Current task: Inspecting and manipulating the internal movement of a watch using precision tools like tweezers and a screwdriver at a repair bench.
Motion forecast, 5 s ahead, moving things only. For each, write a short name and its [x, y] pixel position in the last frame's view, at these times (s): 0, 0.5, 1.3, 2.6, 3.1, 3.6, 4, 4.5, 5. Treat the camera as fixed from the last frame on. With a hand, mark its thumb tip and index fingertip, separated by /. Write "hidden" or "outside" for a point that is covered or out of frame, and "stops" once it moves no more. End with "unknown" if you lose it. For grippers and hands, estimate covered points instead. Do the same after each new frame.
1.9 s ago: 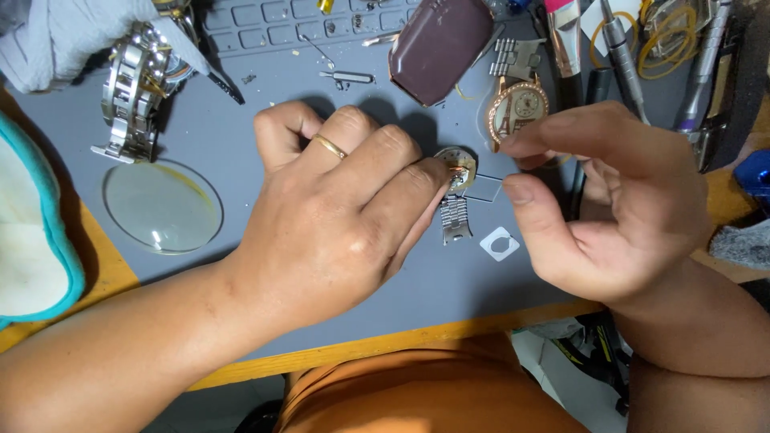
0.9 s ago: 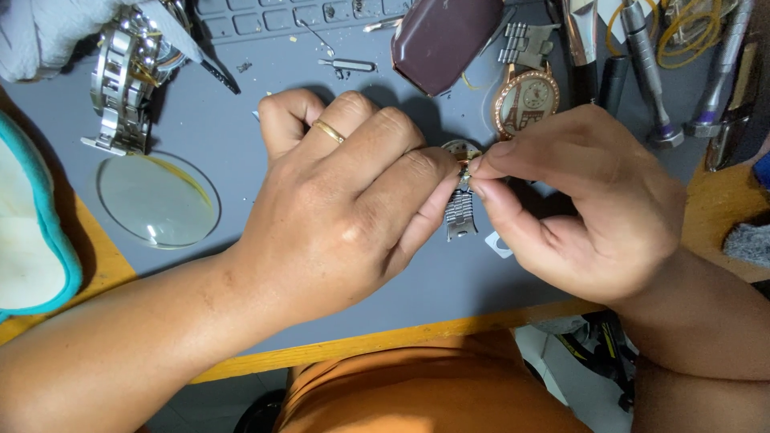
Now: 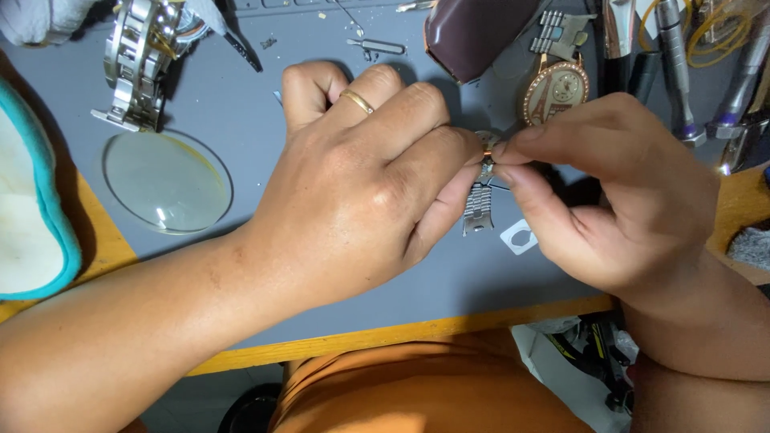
metal tweezers: hidden hidden hidden hidden [658, 174] [658, 174] [675, 207] outside [650, 195]
small brass watch movement: [488, 161] [488, 162] [482, 160] [491, 159] [495, 158] [517, 162] [527, 180] [495, 173] [509, 163]
left hand: [469, 143]/[457, 156] [469, 145]/[454, 161] [468, 142]/[456, 156] [469, 145]/[451, 160] [471, 150]/[457, 166] [474, 185]/[484, 170] [461, 185]/[484, 152] [475, 182]/[480, 155] [493, 159]/[474, 158]
right hand: [507, 147]/[517, 140] [505, 151]/[520, 139] [499, 149]/[510, 148] [664, 139]/[723, 100] [704, 156]/[704, 117] outside [679, 231]/[697, 202] [719, 257]/[727, 218] [561, 187]/[619, 178]

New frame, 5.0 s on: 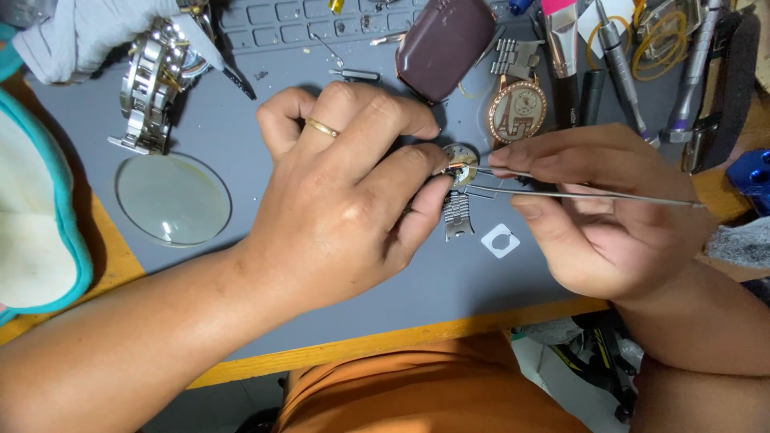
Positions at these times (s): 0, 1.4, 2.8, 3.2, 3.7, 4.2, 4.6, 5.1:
metal tweezers: [584, 192] [571, 185] [563, 203] [559, 204] [555, 208] [560, 206] stops
left hand: [444, 166]/[431, 167] [446, 160]/[437, 166] [438, 148]/[424, 173] stops
right hand: [515, 190]/[557, 180] [505, 186]/[508, 156] [501, 199]/[523, 177] [495, 201]/[515, 178] [494, 205]/[512, 180] [497, 206]/[522, 179] [501, 201]/[525, 175] [504, 201]/[526, 176]

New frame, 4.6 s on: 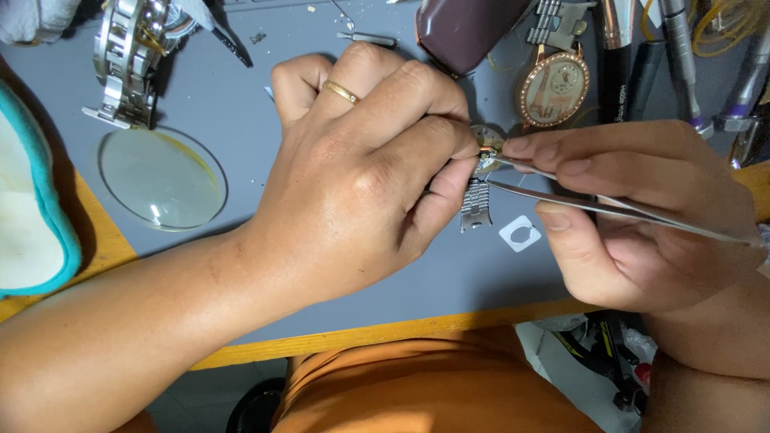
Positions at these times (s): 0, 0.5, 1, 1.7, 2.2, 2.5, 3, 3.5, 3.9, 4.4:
metal tweezers: [617, 208] [617, 206] [621, 205] [642, 217] [700, 248] [714, 247] [718, 244] [674, 249] [653, 244] [662, 230]
small brass watch movement: [487, 156] [488, 155] [491, 155] [502, 175] [499, 199] [500, 201] [498, 198] [497, 198] [494, 194] [505, 204]
left hand: [470, 137]/[455, 159] [470, 134]/[455, 156] [472, 136]/[454, 161] [477, 159]/[463, 181] [480, 194]/[469, 205] [482, 194]/[466, 205] [478, 191]/[464, 205] [476, 189]/[461, 207] [473, 188]/[456, 203] [484, 234]/[486, 199]
right hand: [539, 199]/[573, 171] [542, 198]/[572, 171] [542, 197]/[580, 170] [562, 199]/[573, 179] [618, 230]/[651, 203] [621, 224]/[648, 206] [625, 233]/[641, 187] [591, 234]/[601, 196] [578, 228]/[592, 191] [580, 207]/[601, 185]

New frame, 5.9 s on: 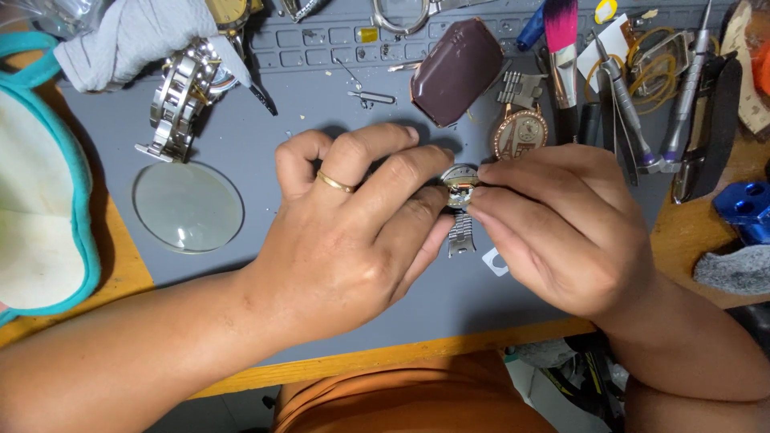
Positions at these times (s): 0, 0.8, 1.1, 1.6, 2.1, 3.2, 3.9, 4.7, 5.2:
small brass watch movement: [460, 191] [466, 188] [462, 191] [467, 192] [468, 194] hidden [478, 206] [487, 222] hidden
left hand: [455, 201]/[426, 198] [461, 213]/[446, 183] [456, 197]/[440, 182] [460, 189]/[441, 196] [459, 188]/[437, 201] [470, 219]/[464, 224] [468, 210]/[468, 183] [486, 253]/[488, 203] [490, 271]/[503, 229]
right hand: [479, 204]/[477, 192] [480, 198]/[479, 187] [477, 201]/[480, 191] [480, 202]/[483, 192] [479, 203]/[482, 198] [489, 222]/[482, 206] [496, 205]/[490, 198] [519, 249]/[524, 227] [512, 257]/[507, 236]

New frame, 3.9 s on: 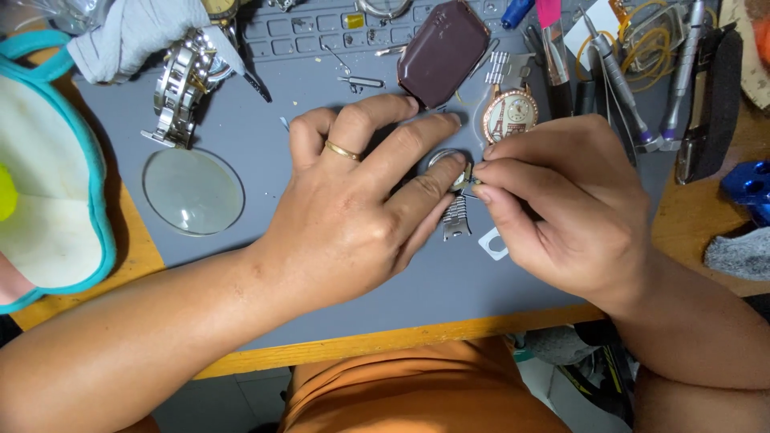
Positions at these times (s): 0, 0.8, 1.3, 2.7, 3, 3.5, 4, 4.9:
small brass watch movement: [467, 180] [470, 191] hidden [496, 208] [497, 209] [495, 208] [496, 209] [491, 226]
left hand: [457, 184]/[456, 157] [468, 219]/[468, 169] [472, 236]/[477, 190] [491, 246]/[497, 220] [496, 247]/[497, 219] [490, 244]/[493, 214] [491, 246]/[497, 211] [491, 246]/[487, 204]
right hand: [486, 179]/[480, 173] [505, 219]/[509, 197] [497, 226]/[493, 206] [502, 228]/[503, 215] [510, 231]/[504, 213] [509, 220]/[505, 205] [509, 222]/[511, 208] [508, 226]/[509, 211]

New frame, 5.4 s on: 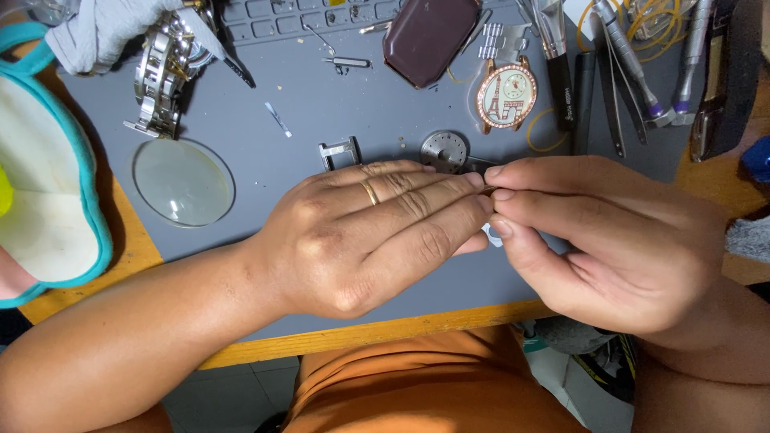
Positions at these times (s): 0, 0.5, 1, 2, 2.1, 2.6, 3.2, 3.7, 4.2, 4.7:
small brass watch movement: [488, 196] [488, 197] [497, 216] [500, 224] [500, 224] [498, 216] [500, 216] [501, 215] [502, 206] hidden
left hand: [487, 235]/[485, 203] [488, 239]/[486, 208] [496, 257]/[489, 224] [496, 259]/[492, 224] [495, 258]/[491, 223] [499, 259]/[492, 224] [497, 252]/[490, 212] [495, 249]/[489, 211] [490, 248]/[488, 213] [483, 252]/[488, 210]
right hand: [501, 213]/[504, 202] [506, 214]/[502, 199] [513, 233]/[518, 211] [507, 246]/[520, 220] [508, 242]/[518, 218] [511, 238]/[516, 219] [516, 242]/[516, 221] [512, 244]/[515, 217] [511, 245]/[511, 219] [512, 251]/[503, 220]

